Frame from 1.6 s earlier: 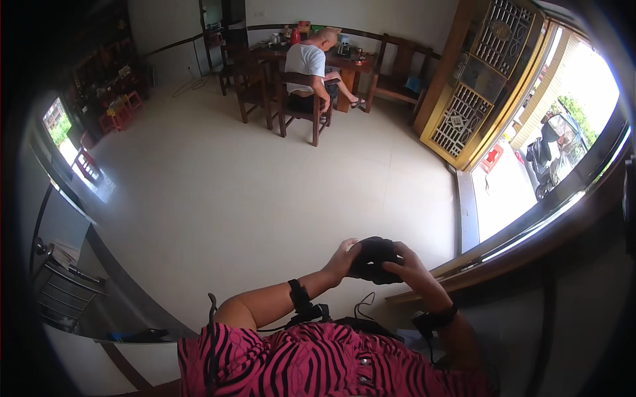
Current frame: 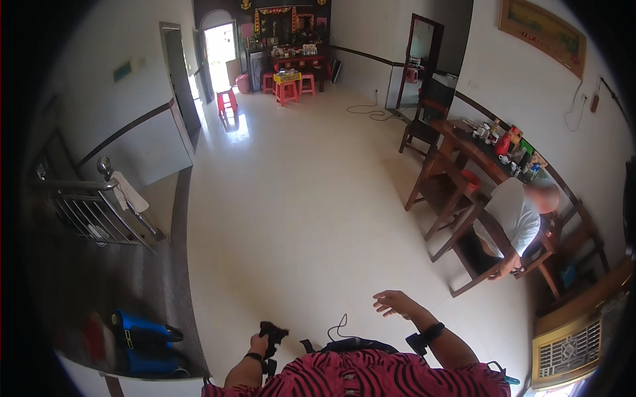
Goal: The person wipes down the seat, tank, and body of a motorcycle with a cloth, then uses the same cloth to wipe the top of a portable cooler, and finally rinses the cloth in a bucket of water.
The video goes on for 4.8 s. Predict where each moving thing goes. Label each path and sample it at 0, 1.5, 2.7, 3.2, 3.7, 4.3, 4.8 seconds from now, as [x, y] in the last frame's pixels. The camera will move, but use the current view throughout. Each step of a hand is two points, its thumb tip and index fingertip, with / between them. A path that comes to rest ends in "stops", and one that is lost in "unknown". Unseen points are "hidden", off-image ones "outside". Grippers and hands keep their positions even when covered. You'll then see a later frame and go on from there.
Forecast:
black cloth: [271, 336] [306, 176] [343, 105] [370, 97] [387, 96] [409, 93] [421, 94]
left hand: [266, 336]/[266, 339] [303, 172]/[301, 178] [344, 104]/[345, 107] [334, 104]/[334, 107] [322, 123]/[321, 123] [365, 107]/[365, 109] [369, 106]/[368, 106]
right hand: [375, 302]/[371, 302] [371, 158]/[369, 162] [362, 106]/[364, 108] [371, 95]/[370, 97] [388, 95]/[388, 97] [411, 92]/[411, 93] [425, 92]/[424, 94]

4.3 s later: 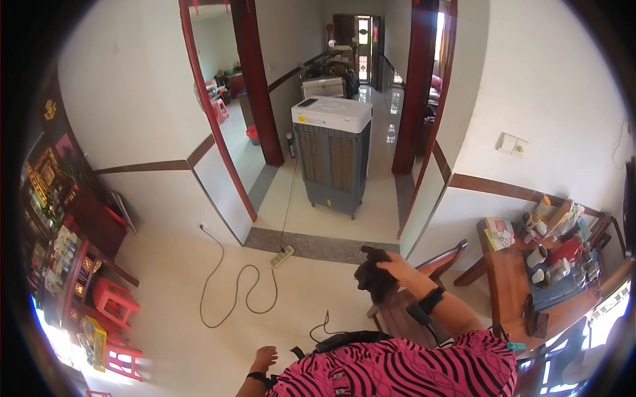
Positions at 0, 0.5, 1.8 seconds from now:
black cloth: [375, 276] [369, 216] [340, 111]
left hand: [275, 350]/[276, 350] [254, 303]/[253, 307] [336, 127]/[333, 121]
right hand: [375, 268]/[369, 261] [371, 202]/[368, 206] [344, 117]/[344, 112]

